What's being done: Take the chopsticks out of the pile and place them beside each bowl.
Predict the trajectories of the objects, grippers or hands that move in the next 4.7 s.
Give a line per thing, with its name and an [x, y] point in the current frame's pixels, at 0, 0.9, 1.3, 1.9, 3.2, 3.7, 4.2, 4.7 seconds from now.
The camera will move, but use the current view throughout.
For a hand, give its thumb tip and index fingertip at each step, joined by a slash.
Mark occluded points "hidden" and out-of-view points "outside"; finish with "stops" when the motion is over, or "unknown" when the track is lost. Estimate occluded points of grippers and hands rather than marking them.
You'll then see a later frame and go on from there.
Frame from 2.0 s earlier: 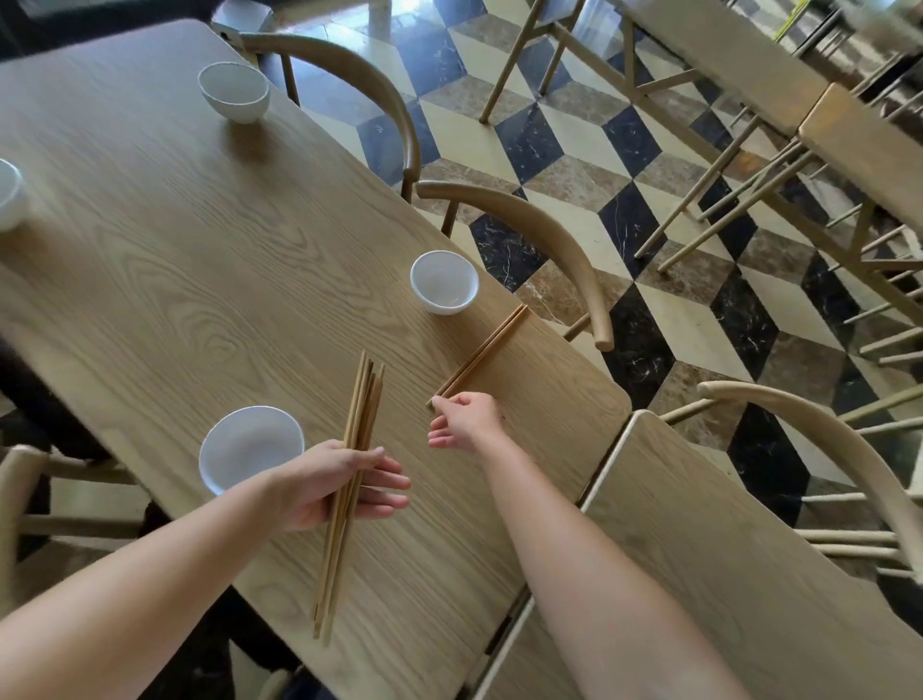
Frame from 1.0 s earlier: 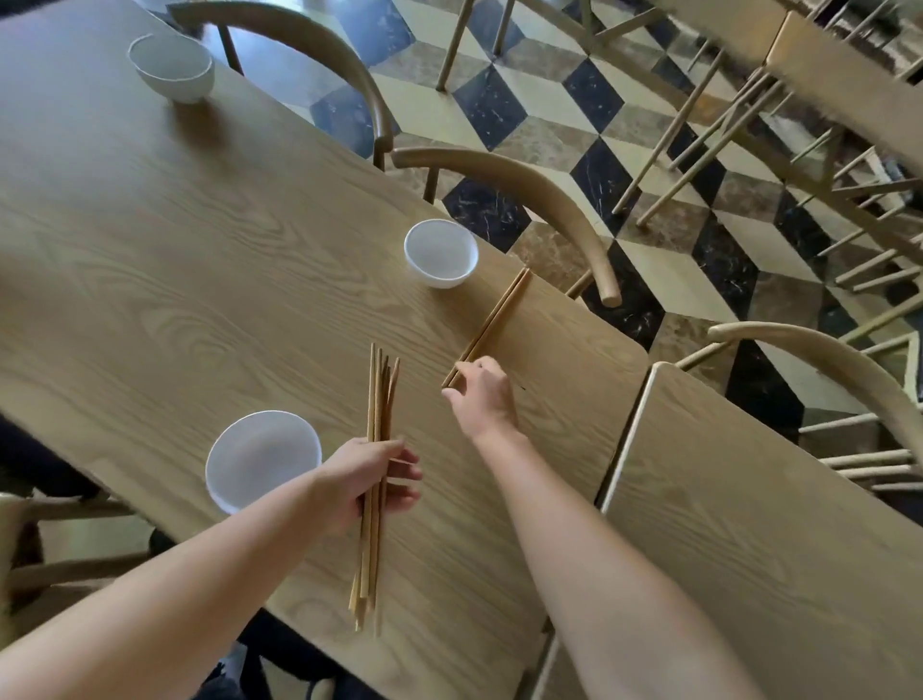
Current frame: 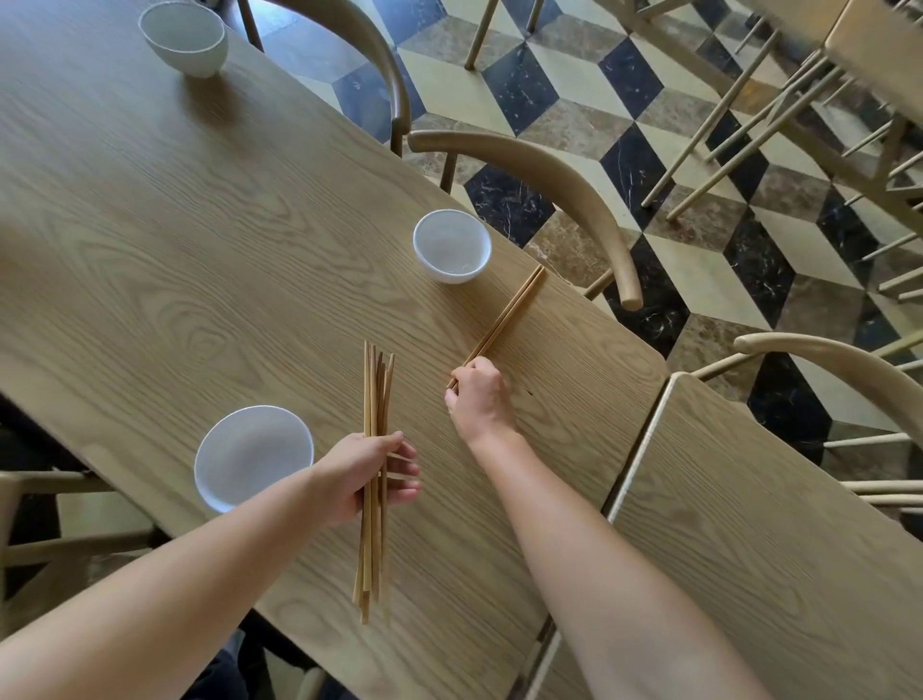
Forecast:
bunch of wooden chopsticks: [374, 479] [277, 583] outside outside [109, 681] [194, 612] [193, 608] [139, 620]
pair of wooden chopsticks: hidden hidden hidden outside [196, 656] [308, 547] [298, 540] [317, 550]
left hand: [404, 435]/[414, 459] [365, 546]/[376, 580] outside outside [168, 695]/outside [257, 609]/[255, 619] [258, 594]/[263, 597] [203, 621]/[208, 636]
right hand: [452, 385]/[460, 389] [354, 500]/[359, 505] [190, 620]/[214, 625] [166, 656]/[224, 631] [273, 572]/[268, 598] [334, 517]/[339, 527] [316, 515]/[338, 527] [340, 525]/[351, 529]

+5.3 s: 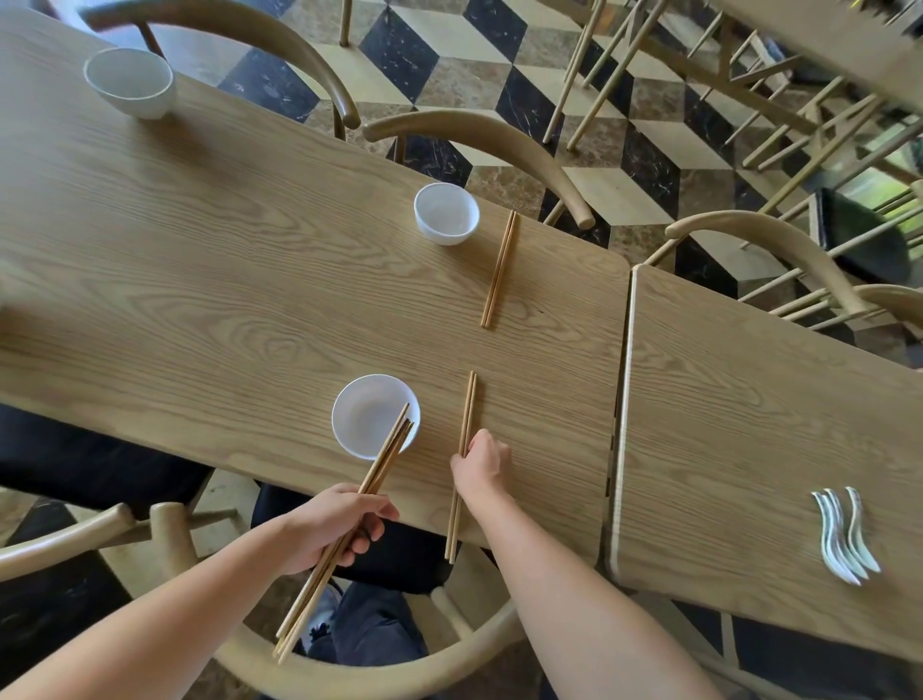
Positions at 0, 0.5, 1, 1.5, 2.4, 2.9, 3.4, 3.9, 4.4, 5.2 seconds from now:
bunch of wooden chopsticks: [343, 531] [349, 542] [341, 535] [329, 532] [332, 525] [304, 538] outside outside outside outside
pair of wooden chopsticks: hidden hidden hidden hidden hidden hidden hidden outside outside [64, 361]
left hand: [387, 503]/[395, 523] [389, 505]/[399, 529] [379, 497]/[392, 522] [369, 495]/[382, 518] [374, 491]/[385, 511] [337, 495]/[358, 506] outside outside outside outside
right hand: [462, 454]/[469, 451] [458, 447]/[464, 452] [451, 441]/[458, 444] [451, 441]/[460, 444] [451, 443]/[457, 448] [437, 473]/[439, 483] outside outside outside [77, 345]/[99, 337]

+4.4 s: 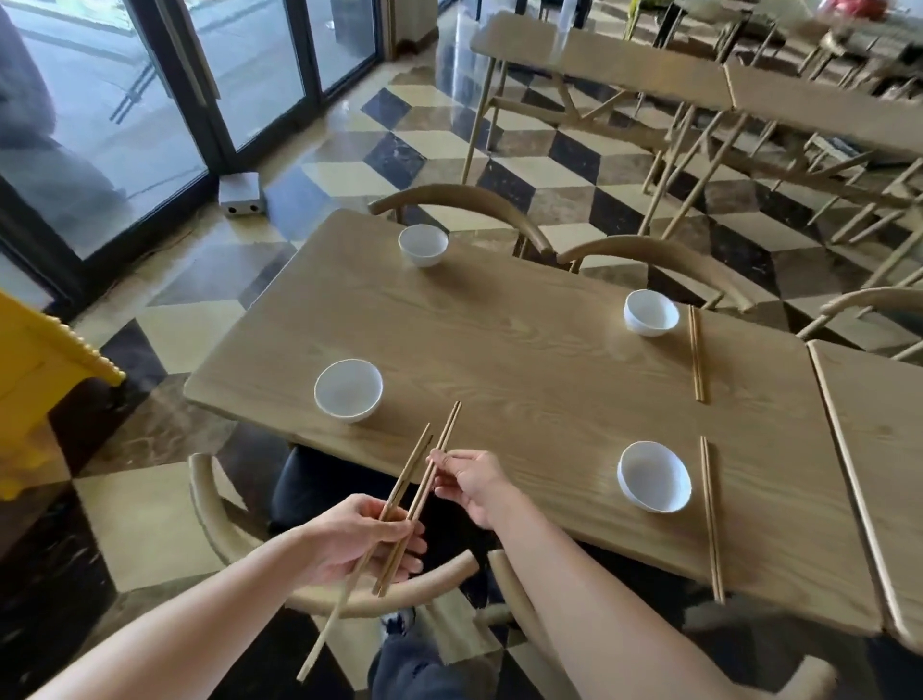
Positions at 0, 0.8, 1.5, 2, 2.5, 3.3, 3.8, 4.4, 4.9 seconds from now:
bunch of wooden chopsticks: [366, 550] [330, 525] [304, 521] [300, 523] [300, 527] [297, 529] [293, 573] [401, 474] [489, 379]
pair of wooden chopsticks: [418, 498] [427, 443] [420, 435] [425, 435] [427, 436] [426, 427] stops
left hand: [410, 528]/[419, 537] [368, 492]/[374, 507] [342, 485]/[350, 498] [338, 490]/[347, 502] [339, 491]/[347, 504] [338, 493]/[351, 509] [355, 544]/[367, 579] [409, 467]/[422, 490] [475, 408]/[475, 420]
right hand: [427, 457]/[429, 462] [426, 426]/[436, 420] [411, 418]/[422, 417] [419, 420]/[429, 420] [425, 414]/[435, 418] [386, 431]/[389, 442] [348, 482]/[349, 487] [447, 418]/[451, 418] [515, 341]/[520, 341]

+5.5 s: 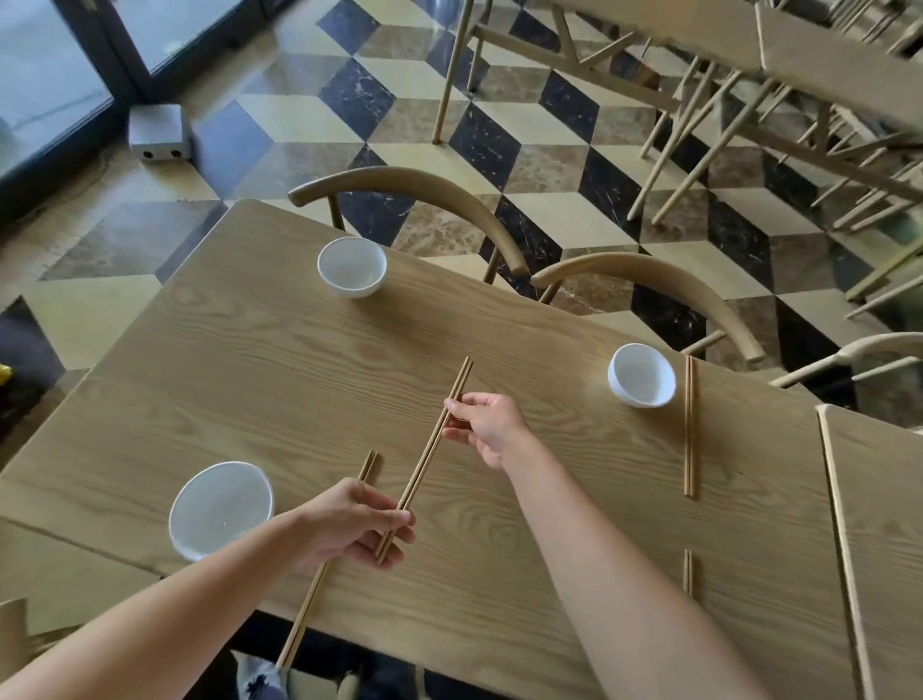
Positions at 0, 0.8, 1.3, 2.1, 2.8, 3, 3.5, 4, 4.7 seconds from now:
bunch of wooden chopsticks: [424, 459] [425, 325] [423, 314] [422, 315] [427, 321] [426, 321] [428, 323] [425, 331] [427, 332]
left hand: [408, 518]/[411, 529] [394, 377]/[390, 370] [394, 362]/[393, 367] [405, 374]/[401, 356] [412, 378]/[408, 361] [412, 378]/[408, 361] [411, 377]/[407, 361] [404, 388]/[400, 373] [387, 399]/[391, 375]
right hand: [445, 408]/[454, 405] [435, 311]/[440, 306] [432, 297]/[442, 298] [427, 297]/[431, 297] [427, 305]/[435, 303] [426, 304]/[434, 303] [434, 303]/[445, 303] [421, 330]/[426, 332] [448, 343]/[434, 344]

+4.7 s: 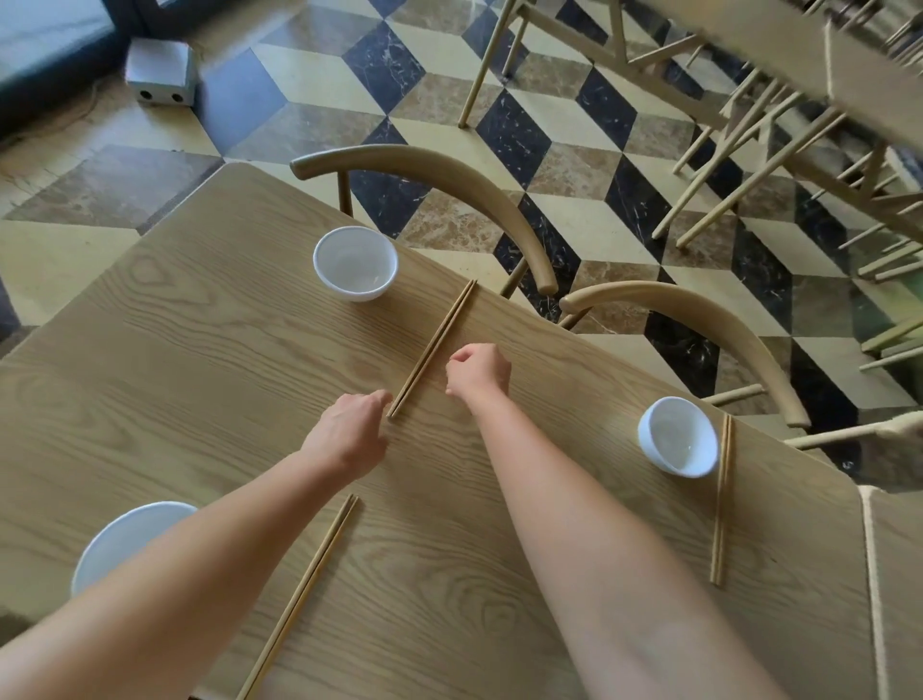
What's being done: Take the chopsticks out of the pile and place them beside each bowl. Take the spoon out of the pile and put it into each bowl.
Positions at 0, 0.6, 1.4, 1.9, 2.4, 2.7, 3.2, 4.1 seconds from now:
left hand: [377, 431]/[385, 400] outside outside outside outside outside outside outside
right hand: [458, 371]/[441, 368] outside outside unknown

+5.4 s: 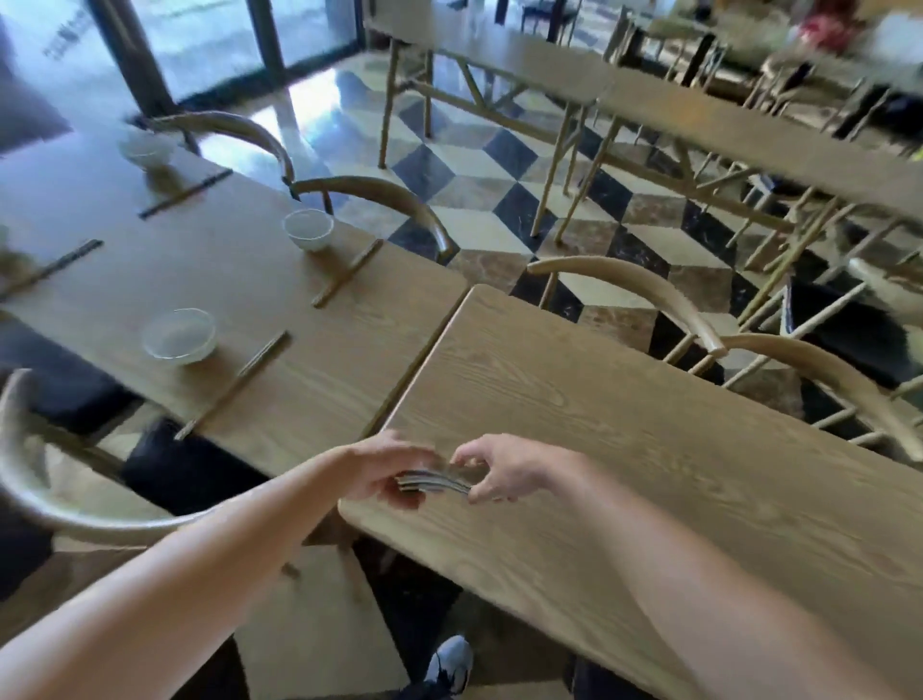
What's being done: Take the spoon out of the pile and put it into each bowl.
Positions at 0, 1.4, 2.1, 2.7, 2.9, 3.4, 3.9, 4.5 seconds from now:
stack of white ceramic spoons: [433, 481] [46, 370] [81, 330] [82, 337] [85, 336] [82, 337] [76, 333] [49, 315]
white ceramic spoon: hidden [80, 361] [173, 319] [176, 335] [183, 338] [182, 335] [173, 329] [92, 303]
left hand: [445, 462]/[440, 476] [64, 381]/[83, 381] [87, 339]/[100, 344] [87, 347]/[104, 351] [87, 346]/[105, 351] [84, 347]/[102, 352] [76, 343]/[94, 347] [48, 325]/[62, 332]
right hand: [470, 495]/[452, 471] [89, 361]/[92, 366] [195, 335]/[186, 333] [198, 343]/[197, 348] [203, 349]/[206, 354] [210, 344]/[211, 347] [205, 333]/[211, 341] [65, 320]/[60, 316]

